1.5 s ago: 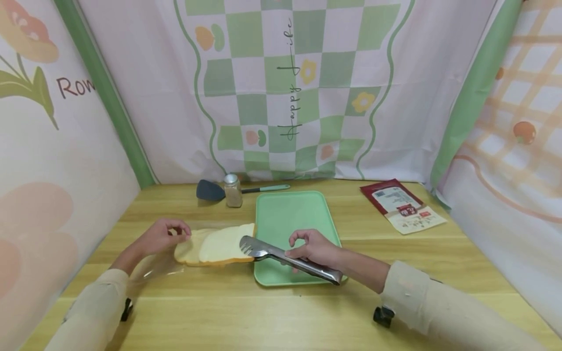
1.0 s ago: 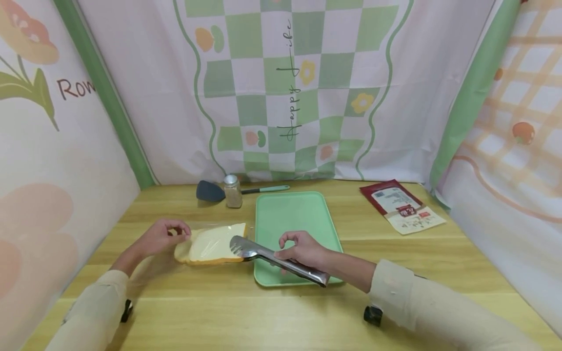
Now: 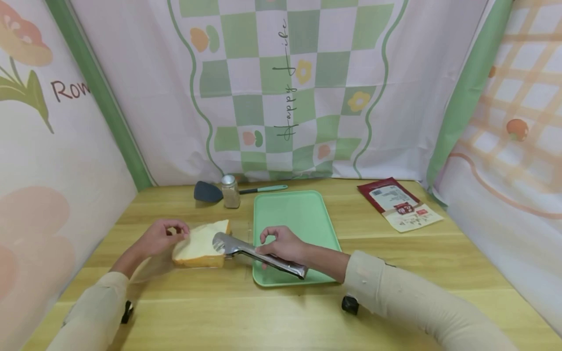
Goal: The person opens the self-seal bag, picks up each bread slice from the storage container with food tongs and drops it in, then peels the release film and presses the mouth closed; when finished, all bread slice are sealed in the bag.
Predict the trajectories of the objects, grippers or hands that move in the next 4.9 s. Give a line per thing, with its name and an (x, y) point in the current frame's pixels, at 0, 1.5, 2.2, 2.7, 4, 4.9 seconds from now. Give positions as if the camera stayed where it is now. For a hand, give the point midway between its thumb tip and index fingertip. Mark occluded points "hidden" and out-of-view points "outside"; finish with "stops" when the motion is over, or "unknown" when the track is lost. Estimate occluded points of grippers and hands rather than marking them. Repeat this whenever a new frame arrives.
metal food tongs: (258, 255) (258, 253) (303, 245) (363, 240) (384, 229) (379, 229)
right hand: (269, 249) (270, 248) (314, 239) (375, 233) (393, 225) (387, 229)

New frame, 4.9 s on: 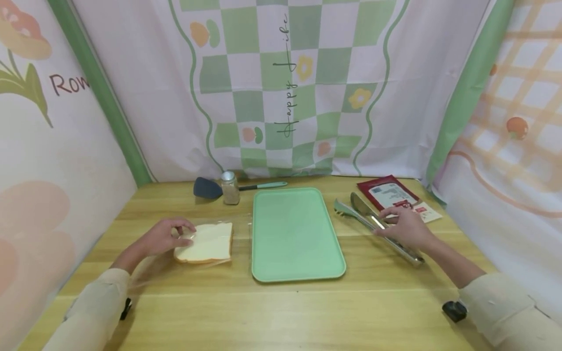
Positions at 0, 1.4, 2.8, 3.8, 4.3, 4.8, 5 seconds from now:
left hand: (206, 238) (243, 258) (241, 275) (248, 222) stops
right hand: (386, 226) (282, 213) (253, 218) stops

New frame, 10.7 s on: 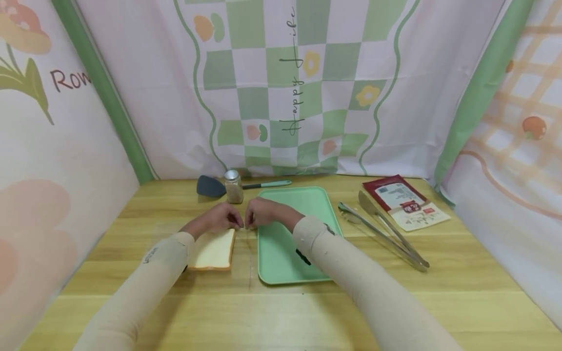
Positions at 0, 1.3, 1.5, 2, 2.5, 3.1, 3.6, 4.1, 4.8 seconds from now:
right hand: (260, 227) (263, 222) (263, 222) (260, 227) (260, 226) (265, 222) (265, 221) (263, 216) (260, 223)

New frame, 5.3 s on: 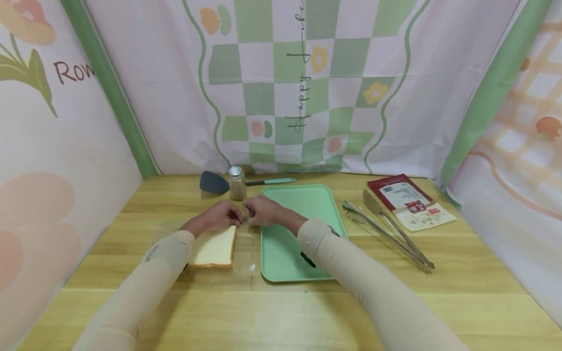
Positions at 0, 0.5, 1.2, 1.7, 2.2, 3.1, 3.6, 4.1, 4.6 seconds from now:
right hand: (263, 217) (265, 218) (264, 220) (264, 223) (263, 228) (268, 227) (270, 224) (271, 222) (271, 228)

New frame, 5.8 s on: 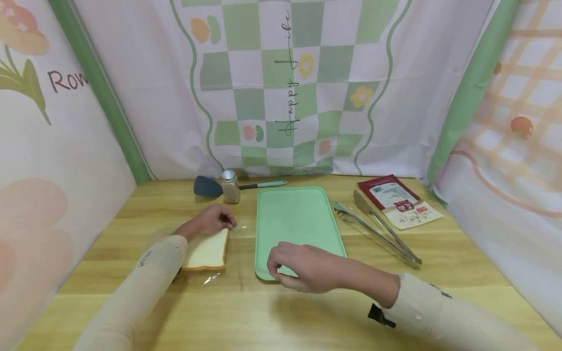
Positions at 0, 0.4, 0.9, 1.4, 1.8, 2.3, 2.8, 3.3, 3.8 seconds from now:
thin clear release film strip: (256, 274) (269, 282) (286, 289) (327, 275) (374, 264) hidden hidden hidden hidden
right hand: (287, 274) (306, 287) (340, 293) (391, 256) (410, 257) (401, 229) (400, 217) (388, 204) (383, 203)

